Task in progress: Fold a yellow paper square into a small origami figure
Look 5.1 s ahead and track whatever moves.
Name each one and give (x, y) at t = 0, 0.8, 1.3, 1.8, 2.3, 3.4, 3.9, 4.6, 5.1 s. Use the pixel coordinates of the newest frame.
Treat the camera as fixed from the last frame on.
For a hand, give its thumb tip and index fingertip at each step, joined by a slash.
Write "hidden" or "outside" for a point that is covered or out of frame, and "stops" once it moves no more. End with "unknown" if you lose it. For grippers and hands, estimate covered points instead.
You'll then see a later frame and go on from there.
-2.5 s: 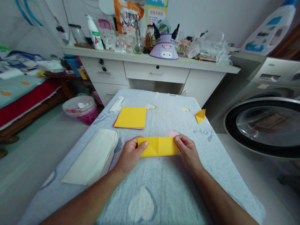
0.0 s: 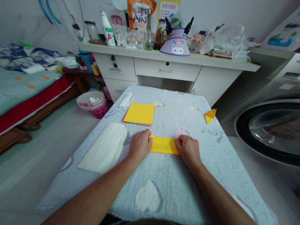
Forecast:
creased yellow paper square: (164, 145) (166, 145) (162, 145) (160, 144) (164, 145) (167, 146) (169, 146) (171, 144) (170, 143)
left hand: (150, 139)/(150, 136) (161, 148)/(159, 145) (153, 150)/(157, 141) (147, 150)/(154, 138) (151, 159)/(156, 155) (163, 155)/(166, 136) (164, 153)/(170, 135) (157, 149)/(164, 152) (157, 139)/(159, 143)
right hand: (178, 140)/(179, 144) (168, 143)/(173, 142) (160, 149)/(172, 144) (156, 150)/(170, 143) (167, 150)/(174, 137) (179, 143)/(178, 136) (179, 143)/(179, 135) (177, 148)/(177, 136) (185, 143)/(181, 142)

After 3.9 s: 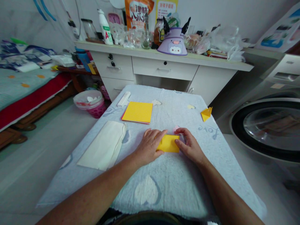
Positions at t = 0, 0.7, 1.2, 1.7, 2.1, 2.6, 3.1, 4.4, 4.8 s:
creased yellow paper square: (166, 143) (169, 141) (167, 140) (165, 142) (166, 142) (165, 142) (167, 141) (166, 135) (166, 138)
left hand: (162, 150)/(168, 132) (155, 146)/(162, 148) (155, 137)/(157, 140) (155, 142)/(159, 142) (159, 151)/(164, 150) (163, 161)/(165, 154) (156, 147)/(164, 151) (151, 141)/(161, 141) (150, 144)/(160, 143)
right hand: (176, 139)/(176, 132) (174, 144)/(174, 133) (182, 140)/(178, 139) (179, 142)/(173, 141) (184, 142)/(174, 140) (179, 141)/(174, 140) (184, 141)/(175, 132) (171, 153)/(170, 141) (176, 149)/(172, 150)

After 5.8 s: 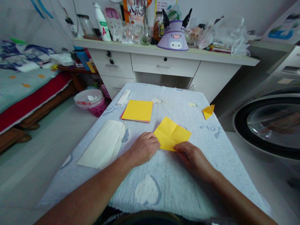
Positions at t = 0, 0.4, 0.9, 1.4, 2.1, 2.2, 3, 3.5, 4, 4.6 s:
left hand: (158, 148)/(156, 150) (155, 150)/(156, 150) (152, 145)/(154, 145) (152, 143)/(154, 144) (151, 142)/(151, 144) (151, 142)/(151, 144) (151, 141)/(151, 144) (150, 141)/(151, 143) (151, 140)/(151, 143) (159, 158)/(162, 154)

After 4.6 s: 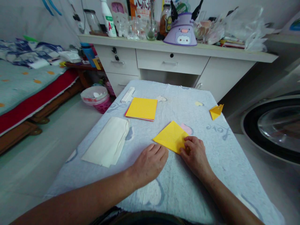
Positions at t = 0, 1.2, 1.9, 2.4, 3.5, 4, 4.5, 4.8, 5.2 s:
left hand: (163, 158)/(166, 154) (167, 179)/(168, 152) (167, 180)/(167, 153) (167, 179)/(167, 152) (166, 179)/(168, 152) (166, 179)/(167, 151) (166, 179)/(167, 152) (171, 176)/(168, 148) (170, 175)/(167, 151)

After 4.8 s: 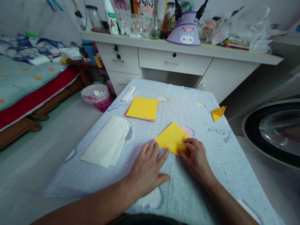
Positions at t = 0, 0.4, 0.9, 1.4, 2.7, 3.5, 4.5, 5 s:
right hand: (181, 150)/(183, 152) (181, 154)/(181, 154) (183, 149)/(186, 156) (183, 150)/(185, 155) (185, 151)/(186, 155) (185, 149)/(186, 154) (186, 149)/(189, 147) (186, 149)/(189, 146)

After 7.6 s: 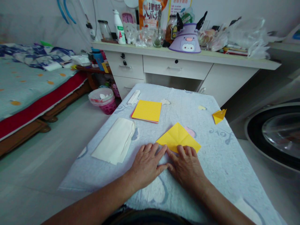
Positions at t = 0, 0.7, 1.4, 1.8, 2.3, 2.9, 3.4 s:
left hand: (167, 165)/(166, 147) (161, 163)/(158, 144) (162, 160)/(164, 147) (168, 164)/(169, 148) (170, 166)/(170, 151) (168, 164)/(171, 150) (179, 155)/(186, 147)
right hand: (166, 163)/(166, 147) (167, 162)/(166, 147) (171, 166)/(170, 151) (179, 170)/(177, 154) (185, 176)/(184, 158) (204, 164)/(199, 161) (198, 143)/(192, 139)

